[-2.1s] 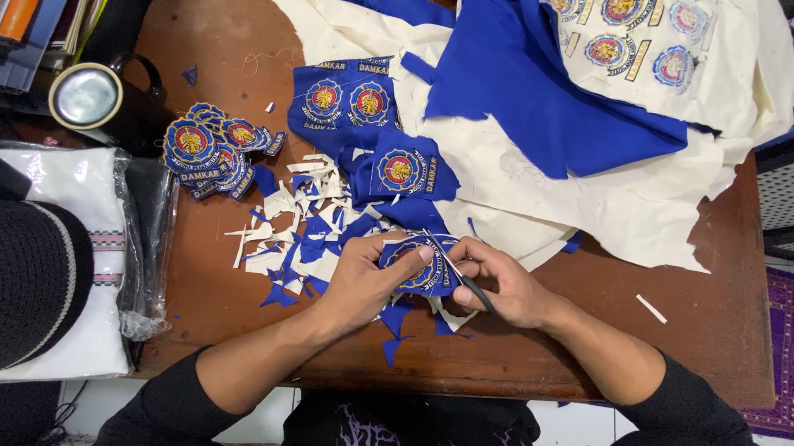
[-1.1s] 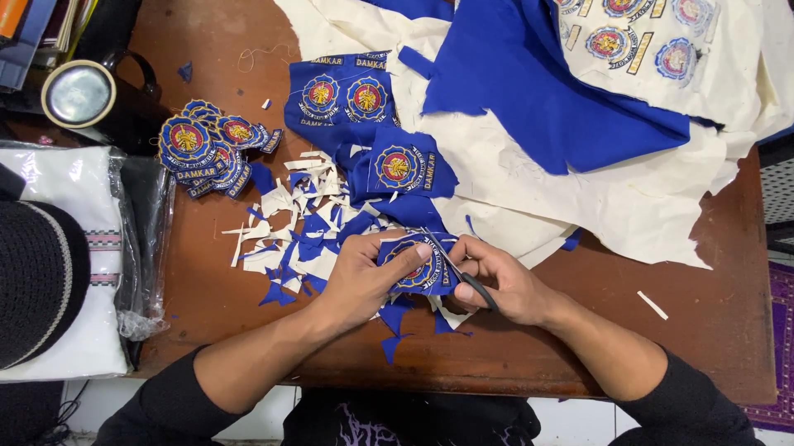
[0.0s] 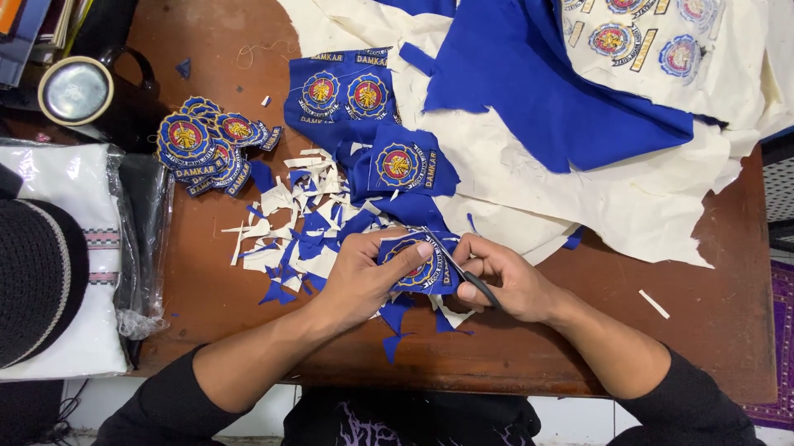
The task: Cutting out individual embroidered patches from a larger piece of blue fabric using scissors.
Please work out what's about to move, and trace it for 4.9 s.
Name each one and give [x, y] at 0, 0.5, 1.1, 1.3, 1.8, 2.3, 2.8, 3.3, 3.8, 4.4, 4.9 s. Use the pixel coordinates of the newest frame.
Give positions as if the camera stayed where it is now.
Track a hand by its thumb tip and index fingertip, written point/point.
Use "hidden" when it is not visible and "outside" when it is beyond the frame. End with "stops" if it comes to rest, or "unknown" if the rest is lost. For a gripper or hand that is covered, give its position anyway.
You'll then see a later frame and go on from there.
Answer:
left hand: [428, 246]/[419, 274] [424, 242]/[428, 243] [425, 246]/[429, 247] [426, 247]/[428, 247] [419, 237]/[419, 237] [425, 244]/[425, 240] [423, 242]/[424, 236] [429, 244]/[431, 244] [428, 244]/[429, 243] [430, 250]/[430, 251] [430, 249]/[431, 252]

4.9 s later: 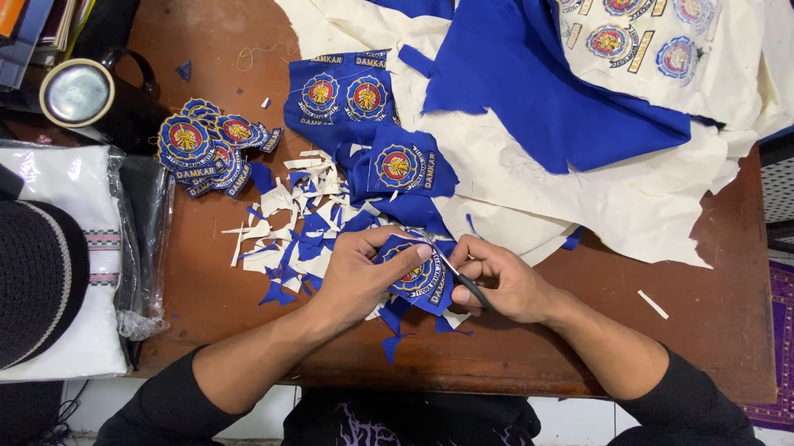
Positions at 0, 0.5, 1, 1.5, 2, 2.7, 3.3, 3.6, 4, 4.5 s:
black-handled scissors: [458, 273] [464, 241] [471, 227] [479, 208] [474, 209] [467, 212] hidden hidden hidden [482, 220]
blue fabric piece with one embroidered DAMKAR patch: [416, 271] [422, 269] [432, 274] [435, 268] [439, 277] [441, 246] [441, 238] [446, 238] [446, 238] [438, 218]
left hand: [429, 249]/[430, 253] [422, 261]/[432, 248] [443, 273]/[433, 252] [435, 268]/[430, 236] [438, 272]/[434, 237] [442, 257]/[439, 269] [444, 263]/[438, 262] [448, 277]/[442, 264] [434, 253]/[431, 255] [419, 239]/[422, 244]
right hand: [451, 297]/[448, 277] [465, 260]/[449, 250] [455, 257]/[466, 219] [468, 251]/[472, 257] [454, 267]/[463, 276] [469, 251]/[470, 267] [467, 251]/[465, 255] [470, 248]/[466, 249] [463, 261]/[461, 258] [519, 218]/[493, 247]

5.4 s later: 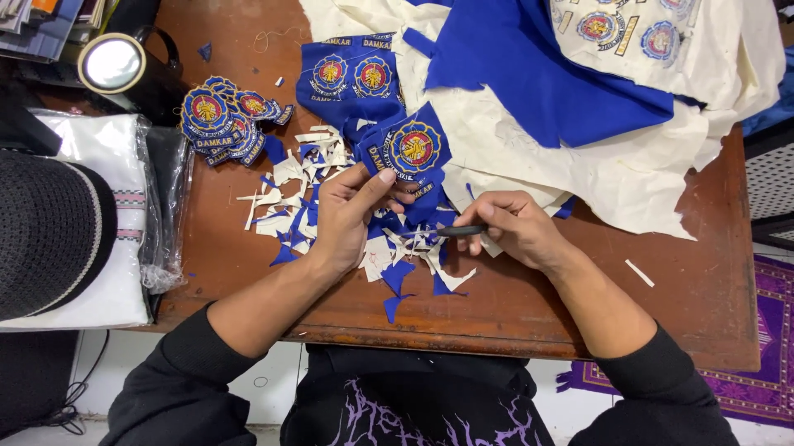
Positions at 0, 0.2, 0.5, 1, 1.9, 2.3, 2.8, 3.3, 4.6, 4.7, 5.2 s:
black-handled scissors: [440, 232] [450, 227] [450, 211] [442, 232] [464, 236] stops
blue fabric piece with one embroidered DAMKAR patch: [409, 149] [411, 149] [409, 148] [413, 153] [431, 176] [435, 183] [438, 186] [435, 188] [434, 183] [435, 184] [430, 176]
left hand: [390, 172]/[402, 168] [390, 174]/[400, 169] [390, 173]/[401, 167] [392, 177]/[402, 175] [406, 192]/[412, 201] [412, 196]/[421, 206] [416, 199]/[422, 210] [414, 200]/[422, 214] [408, 197]/[416, 216] stops
right hand: [479, 206]/[459, 221] [486, 216]/[470, 224] [513, 196]/[506, 241] [462, 259]/[446, 231] [474, 260]/[450, 242] [472, 261]/[452, 236] [471, 260]/[448, 237] [472, 259]/[449, 239] stops

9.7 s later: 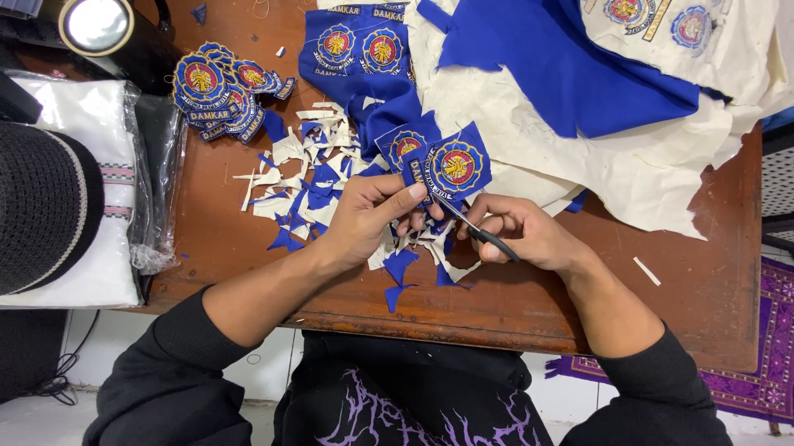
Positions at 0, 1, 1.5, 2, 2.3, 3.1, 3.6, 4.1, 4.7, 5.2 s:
black-handled scissors: [473, 228] [472, 227] [472, 227] [469, 221] [470, 218] [511, 188] [501, 196] [508, 188] [473, 219] [467, 224]
blue fabric piece with one embroidered DAMKAR patch: [449, 166] [449, 167] [450, 167] [445, 162] [422, 136] [463, 181] [455, 186] [440, 180] [412, 168] [426, 155]
left hand: [425, 186]/[433, 214] [424, 184]/[428, 213] [424, 185]/[434, 209] [421, 184]/[429, 206] [397, 160]/[410, 178] [432, 194]/[436, 218] [449, 204]/[444, 207] [437, 195]/[430, 194] [431, 181]/[416, 157] [424, 179]/[416, 164]
right hand: [484, 250]/[469, 232] [479, 252]/[468, 229] [479, 250]/[468, 229] [475, 249]/[473, 226] [473, 246]/[468, 224] [479, 204]/[502, 170] [473, 207]/[495, 176] [480, 206]/[492, 175] [464, 244]/[465, 210] [461, 245]/[461, 209]

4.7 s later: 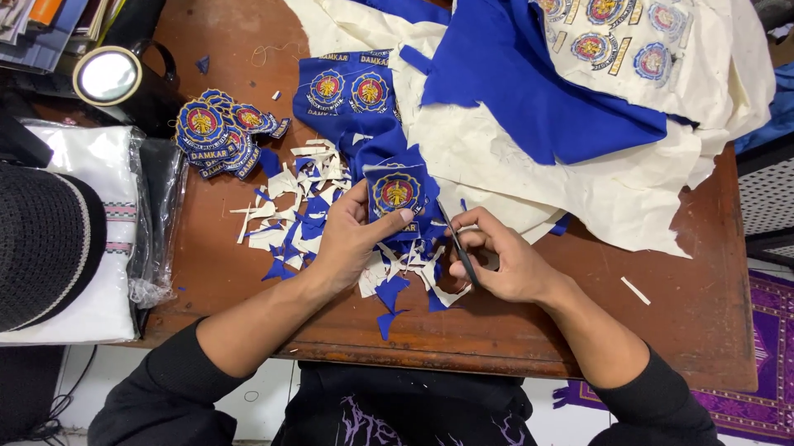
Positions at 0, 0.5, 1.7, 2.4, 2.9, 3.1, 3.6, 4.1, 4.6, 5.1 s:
black-handled scissors: [458, 245] [453, 250] [451, 249] [462, 253] [465, 246] [459, 244] [498, 207] [496, 218] [477, 236] [459, 255]
blue fabric piece with one embroidered DAMKAR patch: [397, 198] [409, 187] [425, 181] [436, 197] [429, 188] [417, 183] [438, 211] [441, 208] [416, 181] [415, 182]
left hand: [415, 210]/[401, 188] [408, 209]/[401, 194] [402, 200]/[406, 201] [410, 213]/[415, 216] [408, 214]/[402, 222] [399, 208]/[399, 212] [414, 230]/[414, 230] [431, 231]/[420, 235] [408, 209]/[407, 217] [407, 207]/[403, 212]
right hand: [451, 269]/[450, 236] [448, 270]/[447, 235] [450, 272]/[446, 250] [464, 272]/[450, 258] [467, 264]/[451, 253] [453, 261]/[446, 242] [465, 227]/[478, 199] [463, 228]/[484, 200] [462, 253]/[463, 217] [457, 278]/[450, 244]

